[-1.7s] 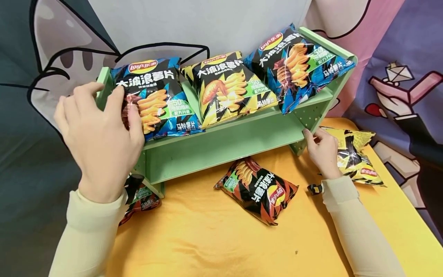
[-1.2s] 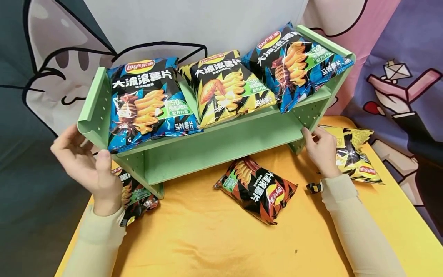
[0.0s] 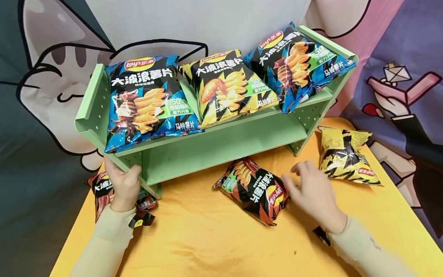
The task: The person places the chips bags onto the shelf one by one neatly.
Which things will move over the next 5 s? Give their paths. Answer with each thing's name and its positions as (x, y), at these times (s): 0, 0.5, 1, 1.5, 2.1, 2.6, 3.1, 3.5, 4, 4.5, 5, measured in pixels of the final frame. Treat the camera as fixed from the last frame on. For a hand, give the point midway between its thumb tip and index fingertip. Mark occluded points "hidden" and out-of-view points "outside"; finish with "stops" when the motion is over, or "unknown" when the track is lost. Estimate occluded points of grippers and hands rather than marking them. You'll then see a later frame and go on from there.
red and black Lay's chips bag: (254, 189) (254, 188) (251, 189) (251, 194) (252, 194) (247, 188) (248, 187) (251, 187) (260, 197) (269, 204) (279, 195)
right hand: (288, 174) (258, 201) (265, 193) (271, 174) (277, 190) (256, 181) (253, 180) (257, 188) (264, 193) (274, 197) (288, 191)

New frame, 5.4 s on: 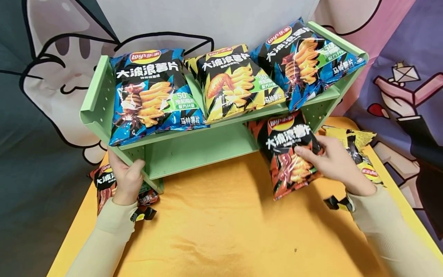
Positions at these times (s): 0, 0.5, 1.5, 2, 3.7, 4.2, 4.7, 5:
red and black Lay's chips bag: (289, 152) (283, 132) (285, 124) stops
yellow Lay's chips bag: (354, 155) (354, 155) (354, 155) (348, 154) hidden (342, 168) (268, 193) (245, 197)
right hand: (305, 154) (293, 121) (305, 126) (357, 150) unknown

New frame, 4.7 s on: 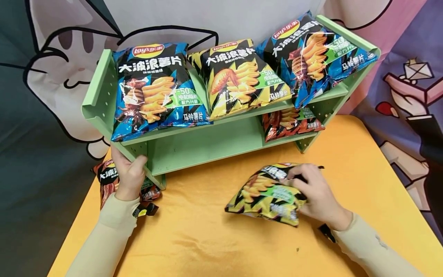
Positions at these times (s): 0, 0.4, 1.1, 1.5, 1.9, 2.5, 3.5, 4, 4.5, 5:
yellow Lay's chips bag: (271, 193) (248, 196) (252, 203) (254, 203) (254, 201) (247, 196) (255, 215) (247, 198) (223, 160) (229, 140)
right hand: (284, 193) (255, 187) (268, 200) (285, 205) (275, 196) (261, 189) (265, 212) (259, 199) (234, 151) (238, 130)

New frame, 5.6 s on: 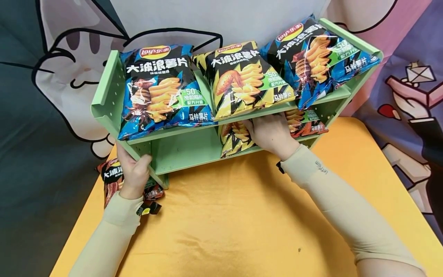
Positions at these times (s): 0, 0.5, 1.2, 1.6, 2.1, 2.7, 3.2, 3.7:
red and black Lay's chips bag: (114, 177) (114, 177) (114, 177) (114, 177) (114, 177) (129, 184) stops
left hand: (138, 138) (139, 139) (139, 138) (139, 138) (139, 139) (121, 161) (105, 181) (114, 178)
right hand: (245, 113) (250, 117) (293, 121) (338, 115) (333, 120) stops

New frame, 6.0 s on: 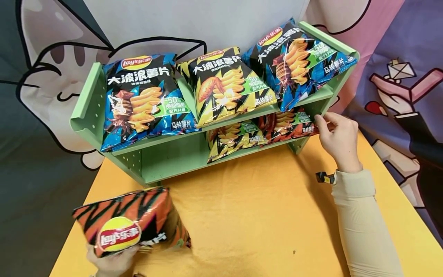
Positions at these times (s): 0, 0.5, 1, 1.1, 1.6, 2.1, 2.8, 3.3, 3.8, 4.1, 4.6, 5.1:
red and black Lay's chips bag: (138, 229) (211, 221) (232, 219) (234, 217) (234, 217) (237, 218) (235, 220) (214, 214) (178, 181) (171, 170) (178, 157) hidden
left hand: (128, 226) (204, 210) (225, 198) (225, 198) (220, 204) (226, 211) (226, 224) (207, 214) (171, 190) (160, 180) (167, 154) unknown

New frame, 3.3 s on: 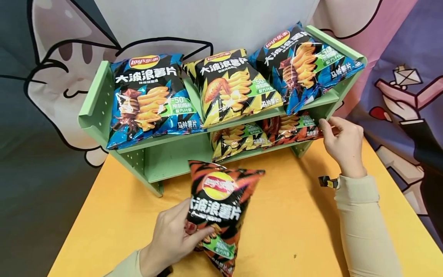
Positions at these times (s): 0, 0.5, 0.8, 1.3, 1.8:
red and black Lay's chips bag: (217, 215) (182, 181) (175, 170) (182, 157) hidden
left hand: (210, 214) (174, 190) (164, 179) (171, 154) unknown

